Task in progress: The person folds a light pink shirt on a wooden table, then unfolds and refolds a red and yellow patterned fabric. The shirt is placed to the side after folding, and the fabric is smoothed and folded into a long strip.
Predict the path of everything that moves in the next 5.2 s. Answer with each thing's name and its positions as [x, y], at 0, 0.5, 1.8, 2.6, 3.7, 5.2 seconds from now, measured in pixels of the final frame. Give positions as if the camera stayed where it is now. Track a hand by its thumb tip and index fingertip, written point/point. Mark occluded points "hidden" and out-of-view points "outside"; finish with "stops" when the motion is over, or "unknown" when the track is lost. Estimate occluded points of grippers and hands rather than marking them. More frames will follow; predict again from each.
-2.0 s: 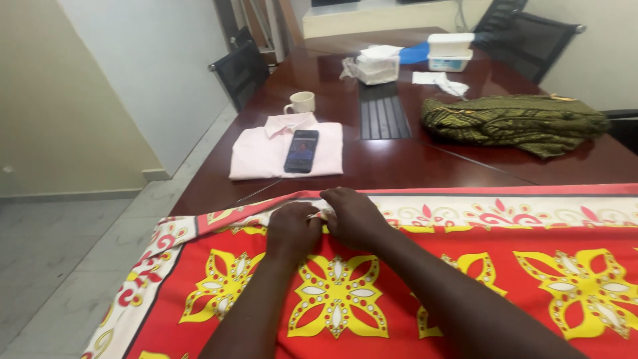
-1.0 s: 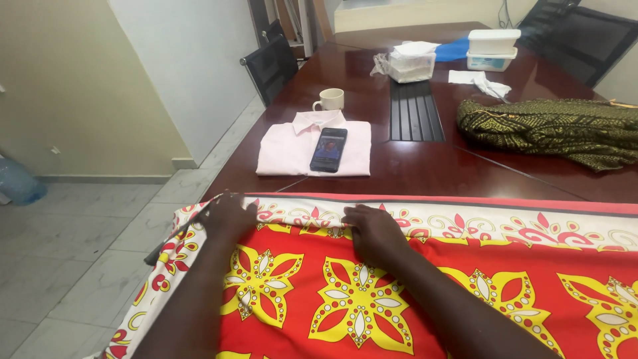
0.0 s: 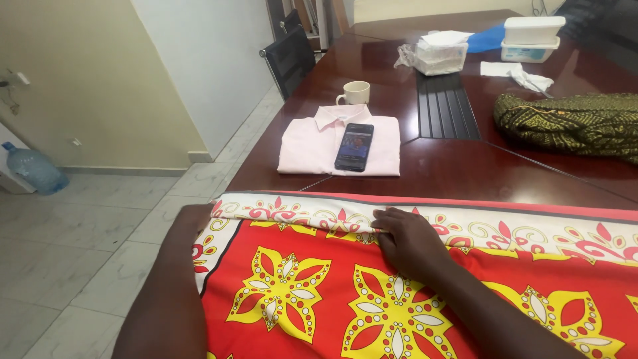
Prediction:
red and yellow patterned fabric: [518, 309] [529, 314] [540, 326] [550, 346] [533, 335] [540, 336]
left hand: [216, 206]/[212, 216] [203, 177]/[194, 178] [323, 217]/[323, 220] [347, 246]/[312, 216] [260, 218]/[219, 218] [273, 226]/[269, 216]
right hand: [384, 234]/[376, 232] [385, 232]/[376, 230] [412, 229]/[413, 220] [518, 244]/[519, 232] [475, 246]/[498, 213] [487, 247]/[492, 228]

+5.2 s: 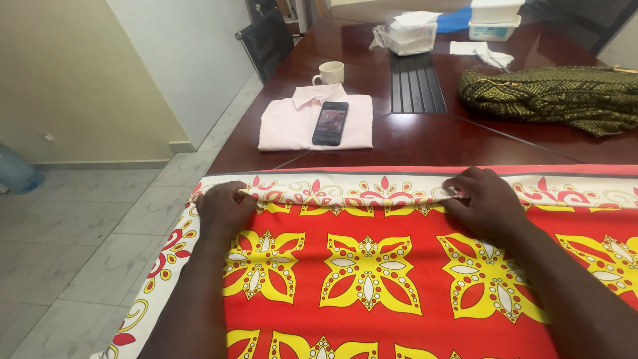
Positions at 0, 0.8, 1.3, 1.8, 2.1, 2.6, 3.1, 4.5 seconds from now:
red and yellow patterned fabric: [486, 274] [483, 270] [474, 273] [481, 277] [475, 274] [497, 275] [505, 276] [457, 247]
left hand: [248, 198]/[245, 190] [258, 181]/[260, 190] [317, 177]/[315, 162] [312, 166]/[311, 160] [312, 178]/[290, 164] [305, 182]/[284, 165] [265, 166]/[253, 166] [189, 182]/[194, 183]
right hand: [443, 203]/[448, 186] [447, 186]/[457, 168] [453, 188]/[458, 186] [391, 223]/[396, 188] [382, 221]/[391, 194] [478, 195]/[494, 173] [492, 202]/[513, 175] [257, 206]/[253, 190]

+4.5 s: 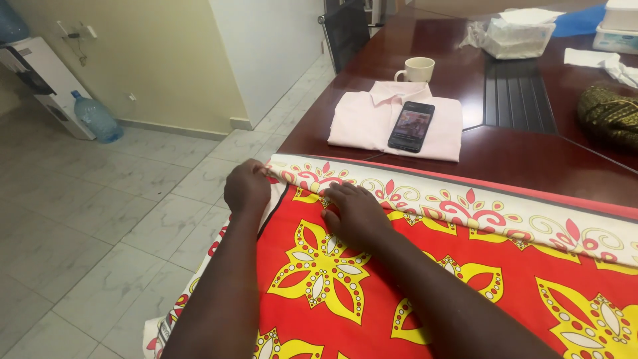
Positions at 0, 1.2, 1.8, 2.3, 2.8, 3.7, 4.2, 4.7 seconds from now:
red and yellow patterned fabric: [568, 314] [563, 315] [558, 310] [563, 311] [583, 327] outside outside [565, 353]
left hand: [261, 173]/[264, 174] [248, 179]/[254, 179] [262, 189]/[246, 195] [282, 170]/[265, 172] [329, 182]/[311, 166] [359, 193]/[336, 177] [620, 249]/[577, 210] [606, 255]/[571, 211]
right hand: [328, 212]/[324, 194] [327, 212]/[323, 192] [322, 213]/[320, 195] [312, 218]/[319, 191] [328, 210]/[340, 185] outside outside outside

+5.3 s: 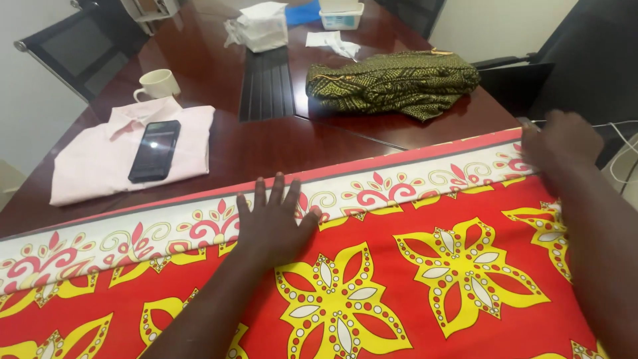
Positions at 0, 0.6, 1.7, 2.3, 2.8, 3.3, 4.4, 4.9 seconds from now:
red and yellow patterned fabric: [334, 302] [335, 300] [344, 291] [344, 290] [336, 279] [335, 281] [345, 289] [352, 296]
left hand: [315, 212]/[293, 181] [315, 212]/[293, 181] [345, 210]/[338, 217] unknown
right hand: [530, 127]/[551, 131] [522, 132]/[545, 152] [328, 199]/[325, 172] [319, 199]/[330, 173] [310, 191]/[323, 166] [345, 184]/[345, 168] [398, 164]/[415, 143] [291, 235]/[291, 231]

